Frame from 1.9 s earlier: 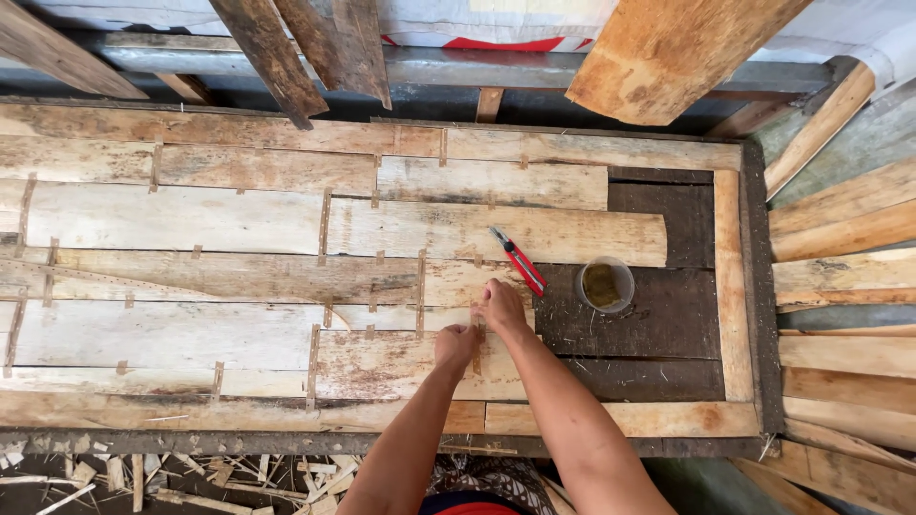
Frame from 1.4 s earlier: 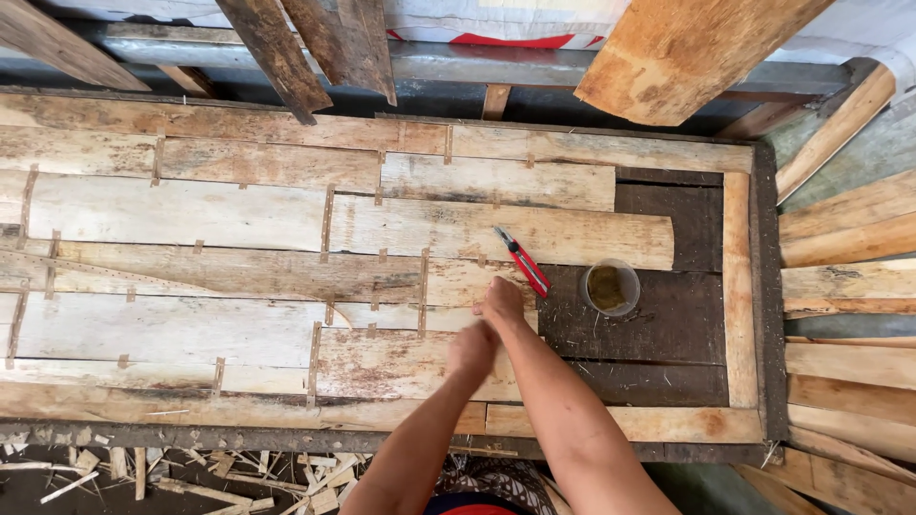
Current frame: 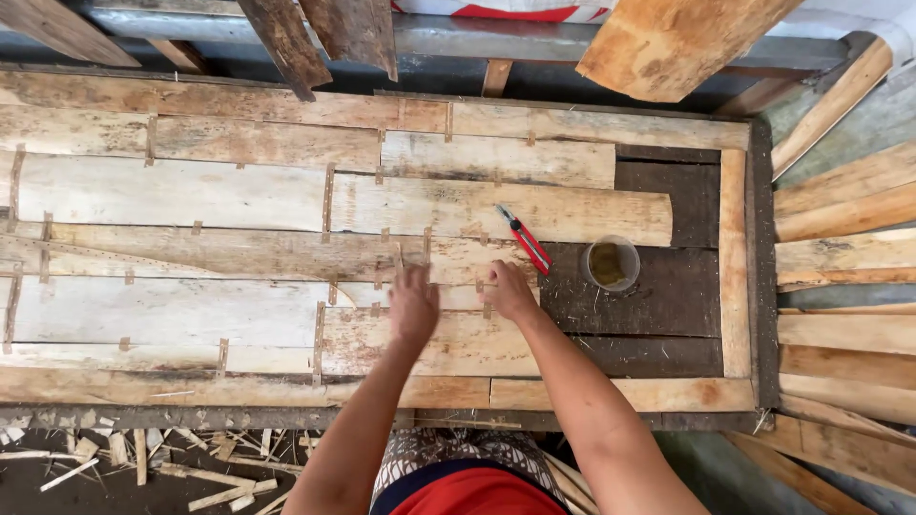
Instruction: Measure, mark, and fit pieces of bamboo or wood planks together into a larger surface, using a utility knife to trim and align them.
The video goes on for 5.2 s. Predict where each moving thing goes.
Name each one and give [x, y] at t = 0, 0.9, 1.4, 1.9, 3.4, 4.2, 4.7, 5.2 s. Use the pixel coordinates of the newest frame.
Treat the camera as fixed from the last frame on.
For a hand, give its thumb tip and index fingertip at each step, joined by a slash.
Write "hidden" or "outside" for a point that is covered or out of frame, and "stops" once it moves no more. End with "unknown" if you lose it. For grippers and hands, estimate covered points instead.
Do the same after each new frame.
short brown paper tape strip: [401, 256] [401, 256] [400, 273] [397, 270] [633, 263] [634, 254] [628, 252] [604, 287]
left hand: [433, 284]/[424, 259] [476, 341]/[466, 303] [411, 286]/[396, 297] [417, 290]/[398, 295] [597, 280]/[587, 278] [605, 263]/[596, 252] [611, 266]/[598, 257] [584, 309]/[577, 296]
right hand: [480, 297]/[494, 277] [522, 323]/[525, 317] [482, 329]/[490, 333] [471, 320]/[478, 324] [606, 270]/[606, 262] [606, 261]/[644, 247] [606, 259]/[636, 256] [606, 260]/[632, 255]

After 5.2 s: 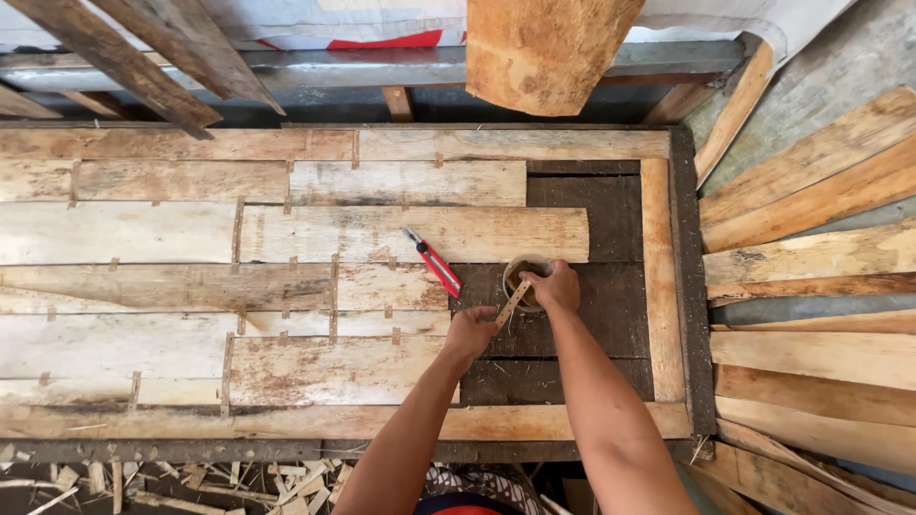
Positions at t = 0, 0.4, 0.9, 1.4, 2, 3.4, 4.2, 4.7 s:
short brown paper tape strip: [512, 302] [474, 317] [445, 358] [406, 403] [404, 429] [393, 431] stops
left hand: [498, 324]/[495, 312] [463, 341]/[465, 332] [430, 385]/[433, 374] [386, 434]/[393, 422] [396, 458]/[398, 458] [362, 439]/[390, 405] stops
right hand: [520, 274]/[550, 269] [528, 271]/[534, 270] [462, 337]/[464, 335] [423, 378]/[426, 377] [413, 397]/[416, 398] [400, 400]/[406, 398] [397, 395]/[400, 394] [396, 394]/[400, 393]

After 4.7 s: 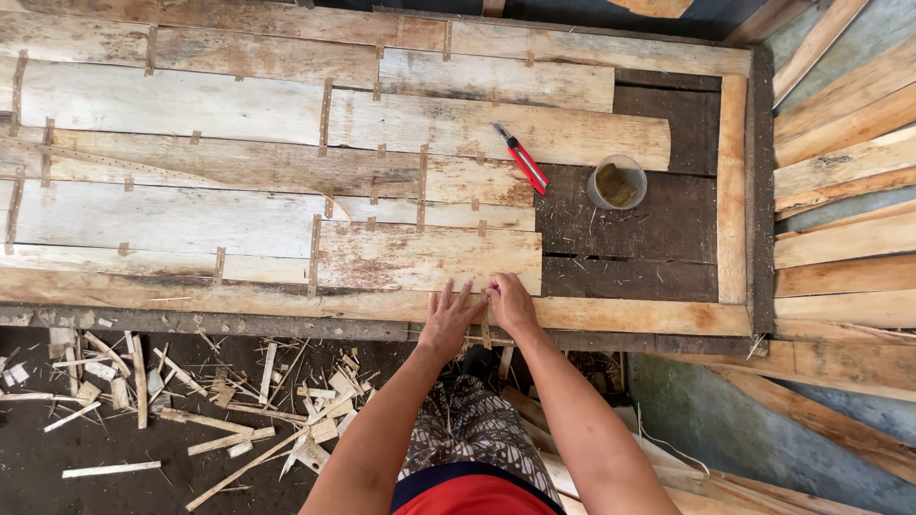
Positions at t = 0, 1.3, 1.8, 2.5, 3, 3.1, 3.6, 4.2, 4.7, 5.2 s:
left hand: [453, 327]/[485, 297] [452, 328]/[484, 299] [452, 330]/[484, 300] [456, 330]/[482, 301] [462, 325]/[479, 304] [461, 323]/[474, 306] stops
right hand: [488, 289]/[491, 289] [480, 286]/[496, 284] [476, 288]/[496, 288] [486, 287]/[499, 293] [478, 297]/[501, 300] [477, 301]/[502, 301] [483, 297]/[499, 300] [477, 327]/[499, 299] stops

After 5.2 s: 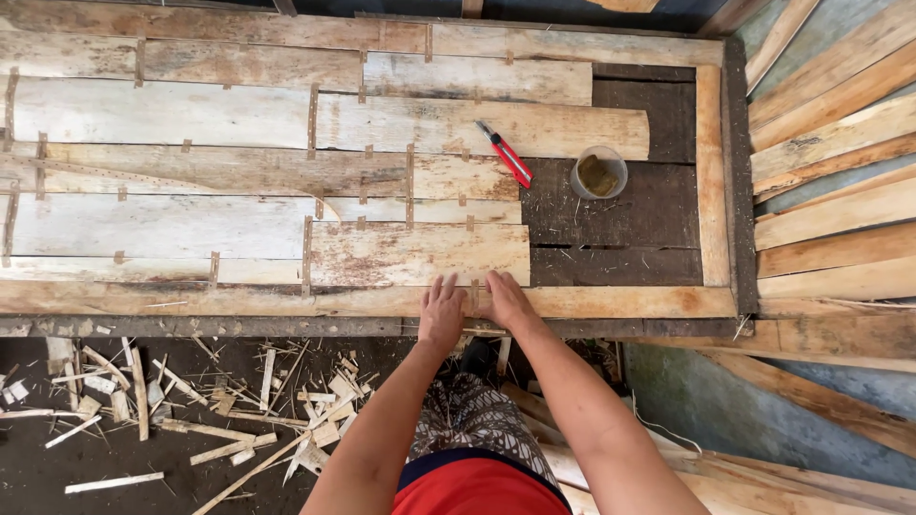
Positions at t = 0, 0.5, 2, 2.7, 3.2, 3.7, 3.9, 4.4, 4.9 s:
short brown paper tape strip: [475, 305] [476, 308] hidden hidden hidden hidden hidden [452, 269] [543, 231]
left hand: [457, 312]/[461, 298] [482, 322]/[485, 336] [453, 288]/[448, 291] [446, 288]/[443, 291] [446, 286]/[443, 289] [431, 315]/[430, 308] [429, 316]/[427, 311] [448, 274]/[447, 278] [547, 230]/[536, 237]
right hand: [476, 316]/[490, 291] [474, 318]/[490, 290] [479, 292]/[491, 288] [466, 290]/[497, 284] [471, 278]/[493, 284] [473, 299]/[495, 290] [473, 308]/[495, 289] [476, 299]/[494, 290] [552, 223]/[551, 227]

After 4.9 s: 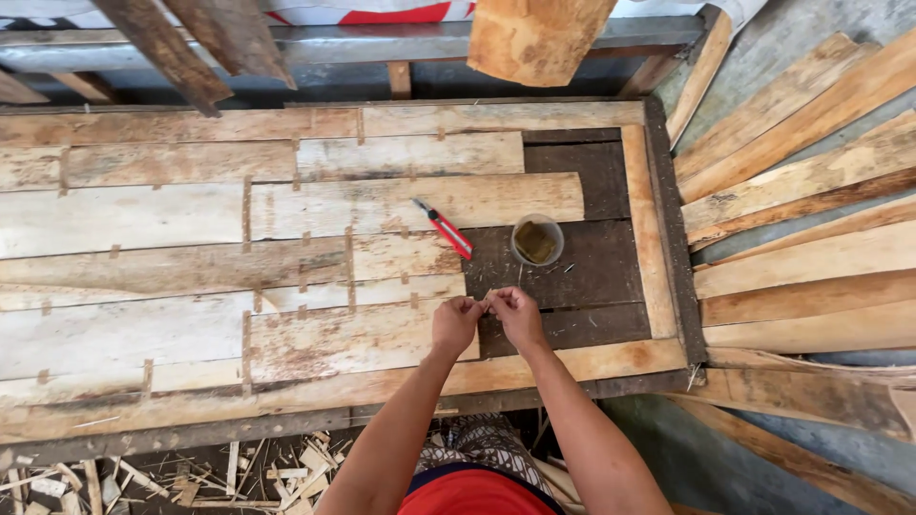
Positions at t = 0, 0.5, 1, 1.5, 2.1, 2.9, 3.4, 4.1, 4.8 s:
short brown paper tape strip: [484, 303] [530, 244] hidden hidden [483, 268] [338, 365] [351, 374] [357, 376] [358, 380]
left hand: [485, 304]/[477, 310] [522, 251]/[518, 249] [519, 239]/[511, 239] [517, 242]/[509, 243] [479, 274]/[474, 279] [336, 362]/[342, 368] [350, 379]/[356, 389] stops
right hand: [489, 296]/[490, 299] [548, 247]/[562, 236] [530, 236]/[550, 224] [527, 236]/[548, 226] [548, 230]/[559, 222] [376, 347]/[380, 345] [354, 366]/[371, 355] [355, 367]/[371, 354] [354, 375]/[368, 351]

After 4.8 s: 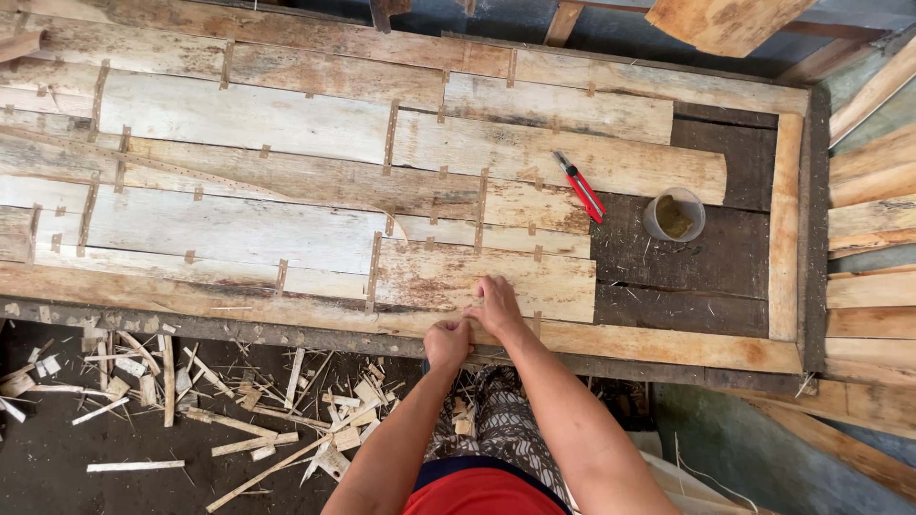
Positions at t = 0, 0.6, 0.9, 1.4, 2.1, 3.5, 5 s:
short brown paper tape strip: [467, 319] hidden hidden hidden hidden [499, 289] hidden
left hand: [466, 319]/[465, 332] [489, 341]/[483, 345] [442, 308]/[436, 310] [433, 304]/[429, 310] [433, 303]/[429, 307] [494, 293]/[492, 290] [616, 265]/[612, 258]
right hand: [462, 313]/[481, 293] [459, 316]/[478, 295] [457, 319]/[478, 296] [460, 308]/[481, 297] [458, 314]/[481, 299] [504, 291]/[507, 290] [661, 236]/[663, 237]

